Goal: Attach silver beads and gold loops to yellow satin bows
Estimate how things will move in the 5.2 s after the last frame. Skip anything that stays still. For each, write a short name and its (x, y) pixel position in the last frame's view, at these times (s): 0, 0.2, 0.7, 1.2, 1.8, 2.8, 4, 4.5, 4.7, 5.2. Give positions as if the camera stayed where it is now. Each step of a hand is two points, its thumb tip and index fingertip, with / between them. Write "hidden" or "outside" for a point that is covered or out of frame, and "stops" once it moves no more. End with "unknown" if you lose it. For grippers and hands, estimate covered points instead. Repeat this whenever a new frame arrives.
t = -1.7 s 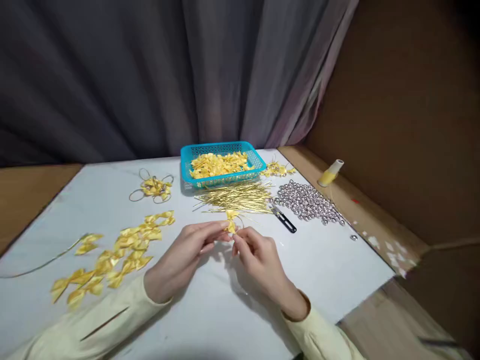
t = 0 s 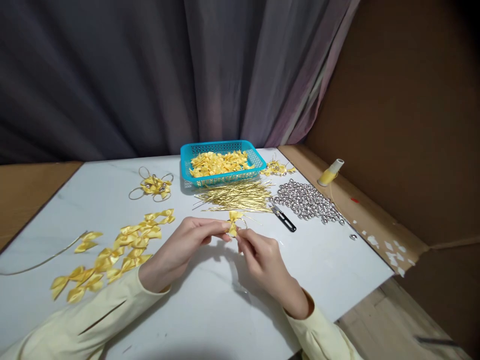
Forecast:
left hand: (231, 223)/(233, 237) (230, 224)/(235, 232) (231, 226)/(235, 238) (233, 227)/(236, 240) (230, 222)/(230, 239) (233, 233)/(237, 237) (232, 226)/(233, 235) stops
right hand: (243, 240)/(236, 247) (245, 241)/(238, 249) (250, 241)/(240, 250) (252, 241)/(240, 244) (241, 236)/(236, 245) (239, 236)/(236, 246) (237, 239)/(235, 247) (239, 237)/(236, 245) (239, 238)/(236, 244) (237, 234)/(250, 243)

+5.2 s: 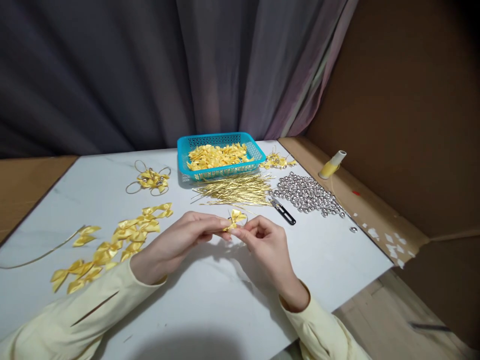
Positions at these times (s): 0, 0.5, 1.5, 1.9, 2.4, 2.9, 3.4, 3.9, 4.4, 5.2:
yellow satin bow with gold loop and silver bead: (234, 221) (233, 234) (233, 244) (233, 243) (234, 248) (233, 248) (232, 254) (234, 262) (235, 269) (234, 273)
sewing needle with thread: hidden hidden hidden hidden hidden hidden (235, 238) (253, 202) (268, 194) (282, 178)
left hand: (229, 223)/(231, 237) (234, 231)/(231, 249) (232, 240)/(224, 256) (231, 241)/(228, 252) (233, 245)/(230, 258) (230, 247)/(229, 258) (229, 254)/(226, 264) (234, 263)/(227, 272) (234, 270)/(228, 278) (232, 275)/(227, 282)
right hand: (232, 229)/(245, 237) (239, 218)/(242, 227) (232, 232)/(239, 239) (231, 225)/(241, 233) (242, 196)/(243, 220) (239, 253)/(225, 251) (237, 237)/(242, 244) (258, 190)/(258, 198) (275, 179)/(275, 183) (284, 175)/(284, 179)

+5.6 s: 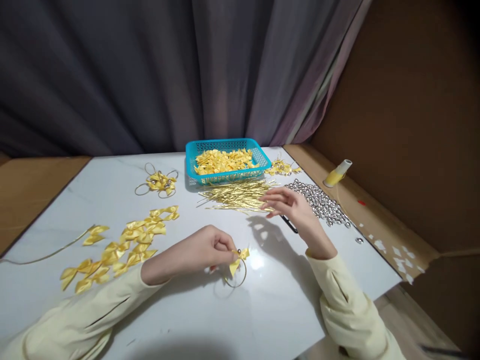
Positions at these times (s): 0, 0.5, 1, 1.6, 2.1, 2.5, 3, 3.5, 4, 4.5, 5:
yellow satin bow with gold loop and silver bead: (239, 259) (231, 246) (231, 240) (231, 238) (230, 240) (232, 245) (234, 250) (233, 246) stops
sewing needle with thread: hidden hidden hidden hidden hidden hidden hidden hidden hidden (267, 196) (341, 162)
left hand: (239, 260)/(235, 268) (224, 250)/(223, 257) (230, 236)/(228, 248) (230, 234)/(227, 248) (228, 238)/(229, 249) (230, 241)/(227, 254) (235, 244)/(233, 256) (237, 237)/(233, 254) (237, 242)/(235, 254) (233, 244)/(232, 258) (231, 244)/(227, 257)
right hand: (269, 200)/(269, 195) (239, 259)/(229, 252) (235, 248)/(236, 228) (240, 243)/(235, 238) (240, 244)/(231, 241) (240, 246)/(235, 246) (243, 249)/(242, 240) (240, 248)/(241, 236) (242, 245)/(242, 235) (277, 194)/(273, 192) (368, 167)/(367, 156)

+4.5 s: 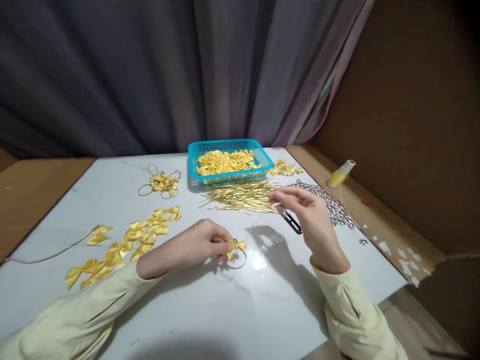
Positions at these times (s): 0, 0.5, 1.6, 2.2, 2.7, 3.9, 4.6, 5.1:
yellow satin bow with gold loop and silver bead: (236, 247) (234, 245) (243, 237) (246, 239) (248, 239) (243, 234) (242, 239) (246, 248)
sewing needle with thread: (270, 197) (346, 163) (247, 245) (245, 247) (244, 250) hidden (256, 253) (250, 239)
left hand: (236, 245)/(234, 259) (233, 245)/(229, 258) (243, 237)/(246, 249) (244, 241)/(251, 251) (250, 245)/(251, 258) (238, 241)/(246, 241) (239, 243)/(245, 249) (240, 254)/(236, 271)
right hand: (280, 195)/(276, 193) (374, 168)/(373, 156) (250, 259)/(246, 258) (246, 260)/(241, 272) (245, 259)/(242, 273) (245, 257)/(257, 235) (263, 248)/(263, 257) (252, 233)/(254, 246)

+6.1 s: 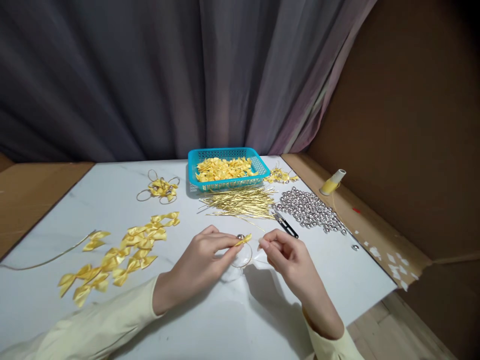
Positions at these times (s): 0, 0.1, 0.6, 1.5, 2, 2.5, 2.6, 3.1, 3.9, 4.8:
yellow satin bow with gold loop and silver bead: (243, 240) (243, 240) (242, 241) (245, 245) (239, 235) (238, 232) (239, 233) (241, 235) (245, 252) (249, 245)
sewing needle with thread: (259, 245) (259, 243) (250, 261) (260, 239) (251, 256) (243, 260) (242, 262) (232, 257) hidden hidden
left hand: (240, 246)/(248, 248) (240, 245)/(247, 248) (239, 247)/(243, 255) (240, 252)/(249, 257) (242, 237)/(242, 244) (238, 233)/(241, 242) (239, 233)/(244, 239) (241, 237)/(246, 241) (249, 254)/(250, 263) (254, 244)/(250, 254)
right hand: (261, 240)/(264, 252) (262, 240)/(264, 252) (255, 262)/(259, 277) (262, 233)/(264, 244) (252, 252)/(255, 264) (245, 257)/(246, 273) (244, 257)/(247, 274) (232, 263)/(235, 277) (251, 247)/(254, 257) (253, 237)/(259, 254)

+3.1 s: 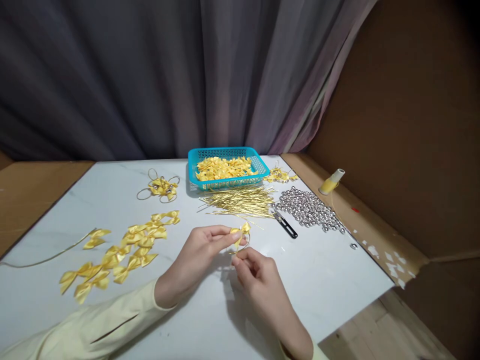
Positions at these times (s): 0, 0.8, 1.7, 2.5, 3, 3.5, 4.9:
yellow satin bow with gold loop and silver bead: (241, 233) (246, 249) (250, 243) (249, 244) (246, 238) (249, 237) (249, 234)
left hand: (242, 235)/(247, 238) (249, 251)/(251, 260) (255, 242)/(250, 251) (255, 243)/(253, 252) (251, 237)/(251, 247) (252, 235)/(256, 244) (252, 234)/(251, 246)
right hand: (233, 260)/(236, 274) (251, 245)/(255, 255) (254, 235)/(259, 251) (253, 235)/(257, 243) (250, 231)/(254, 242) (252, 226)/(256, 238) (253, 222)/(255, 229)

